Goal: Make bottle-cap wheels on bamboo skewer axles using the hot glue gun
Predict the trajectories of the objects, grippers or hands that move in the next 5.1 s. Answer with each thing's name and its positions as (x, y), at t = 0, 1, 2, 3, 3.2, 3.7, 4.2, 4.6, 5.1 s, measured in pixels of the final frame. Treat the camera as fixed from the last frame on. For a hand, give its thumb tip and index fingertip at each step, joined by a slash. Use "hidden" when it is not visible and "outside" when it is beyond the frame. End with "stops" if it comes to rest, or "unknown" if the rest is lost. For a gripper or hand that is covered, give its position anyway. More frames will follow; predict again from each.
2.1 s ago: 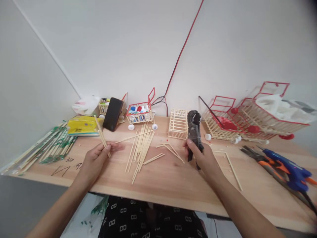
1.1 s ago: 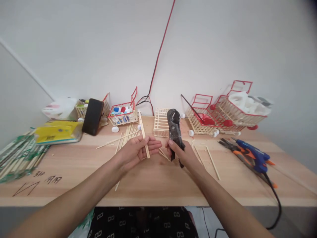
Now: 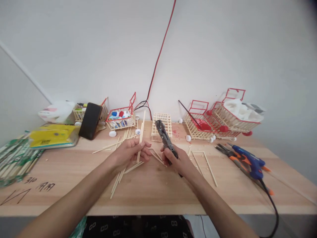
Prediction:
black pliers: (166, 141) (165, 151) (173, 154) (177, 159) (175, 160) (175, 160) (173, 158) stops
bamboo skewer: (142, 137) (150, 147) (159, 150) (163, 155) (161, 157) (160, 158) (159, 156) stops
bamboo skewer: (141, 137) (149, 146) (158, 149) (162, 154) (160, 156) (159, 157) (158, 154) stops
left hand: (147, 143)/(150, 146) (145, 160)/(146, 170) (141, 162)/(145, 165) (145, 166)/(150, 169) (143, 170)/(150, 172) (140, 172)/(148, 172) (139, 167)/(146, 169) (142, 166)/(148, 166) (142, 167)/(148, 165)
right hand: (164, 148)/(162, 153) (166, 160)/(170, 171) (175, 164)/(183, 176) (178, 171)/(189, 183) (178, 172)/(187, 185) (176, 171)/(186, 185) (175, 169)/(183, 180) (176, 166)/(186, 180) (173, 166)/(184, 179)

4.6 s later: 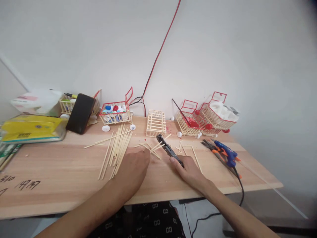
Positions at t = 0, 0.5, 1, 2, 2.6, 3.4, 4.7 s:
black pliers: (169, 150) (167, 150) (178, 143) (213, 151) (206, 154) (203, 161) (203, 161)
bamboo skewer: (156, 148) (154, 149) (144, 143) (144, 147) (154, 137) (143, 131) (149, 134)
bamboo skewer: (155, 147) (153, 148) (143, 143) (142, 146) (152, 137) (142, 131) (149, 133)
left hand: (139, 159)/(145, 159) (139, 160)/(144, 159) (145, 149)/(149, 150) (148, 145)/(152, 147) (157, 141)/(156, 145) (146, 134)/(147, 136) (147, 136)/(151, 136)
right hand: (171, 158)/(178, 170) (168, 159)/(177, 169) (178, 147)/(180, 163) (211, 154)/(213, 167) (203, 156)/(211, 166) (198, 153)/(199, 147) (150, 133)/(145, 134)

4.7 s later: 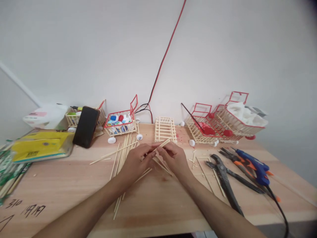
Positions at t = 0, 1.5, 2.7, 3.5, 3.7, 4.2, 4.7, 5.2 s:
bamboo skewer: (158, 148) (158, 160) (170, 139) (181, 131) (172, 137) (168, 141) (162, 139) (160, 139)
bamboo skewer: (158, 147) (157, 158) (150, 136) (137, 129) (134, 137) (145, 138) (137, 133) (133, 132)
left hand: (156, 152)/(161, 150) (159, 158)/(157, 165) (149, 144)/(148, 148) (147, 142)/(144, 142) (145, 147)/(142, 145) (152, 146)/(151, 153) (146, 141)/(145, 147) (143, 138)/(141, 146)
right hand: (159, 148)/(153, 148) (158, 149)/(153, 153) (177, 135)/(174, 136) (188, 130)/(187, 129) (179, 134)/(177, 135) (174, 137)/(172, 139) (178, 135)/(175, 137) (178, 136)/(173, 141)

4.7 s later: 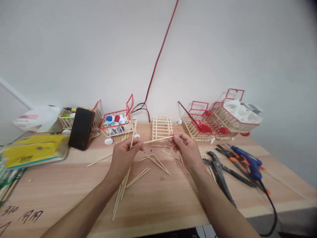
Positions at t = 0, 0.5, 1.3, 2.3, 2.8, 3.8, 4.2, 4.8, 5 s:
bamboo skewer: (158, 139) (156, 139) (180, 144) (162, 159) (164, 153) (159, 158) stops
bamboo skewer: (133, 135) (129, 134) (142, 138) (142, 157) stops
left hand: (142, 143)/(141, 149) (139, 139)/(138, 147) (137, 143)/(137, 150) (139, 146)/(141, 149) (124, 133)/(127, 135) unknown
right hand: (174, 135)/(172, 137) (174, 136)/(169, 141) (183, 131)/(179, 134) (157, 153)/(152, 152) (163, 147)/(156, 154) (159, 149)/(150, 162) stops

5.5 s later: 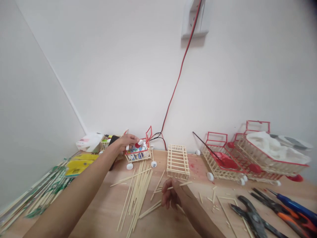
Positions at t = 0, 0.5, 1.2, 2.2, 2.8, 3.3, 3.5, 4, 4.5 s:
small white bottle cap: (127, 147) (121, 153) hidden hidden hidden hidden hidden (103, 198) (103, 198)
small white bottle cap: (140, 142) (134, 142) hidden hidden hidden hidden (110, 191) (113, 195) (113, 195)
left hand: (141, 140)/(140, 142) (135, 141)/(134, 142) (135, 143)/(134, 140) (134, 141)/(133, 144) (137, 145)/(136, 145) (115, 163)/(111, 167) (114, 189)/(115, 185) (93, 161)/(99, 162) (113, 163)/(116, 159)
right hand: (174, 178)/(163, 192) (171, 178)/(163, 193) (170, 179)/(163, 194) (169, 180)/(163, 195) (169, 180)/(163, 195) (169, 182)/(162, 196) (167, 183)/(161, 197) (177, 178)/(167, 194) (181, 176)/(167, 195)

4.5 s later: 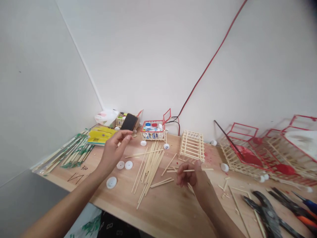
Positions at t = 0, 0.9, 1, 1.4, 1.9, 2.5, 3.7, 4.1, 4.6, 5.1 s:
left hand: (130, 137)/(132, 134) (159, 124)/(163, 123) (161, 127)/(163, 123) (155, 125)/(160, 125) (157, 126)/(160, 125) (148, 125)/(152, 122) (152, 127)/(155, 129) (158, 130)/(160, 130) (160, 133)/(156, 131) (160, 128)/(157, 129)
right hand: (198, 160)/(180, 174) (195, 158)/(180, 173) (195, 159)/(179, 173) (194, 159)/(180, 173) (193, 158)/(179, 172) (192, 159)/(178, 173) (191, 158)/(179, 173) (191, 158)/(178, 173) (192, 159)/(179, 174) (194, 159)/(179, 173)

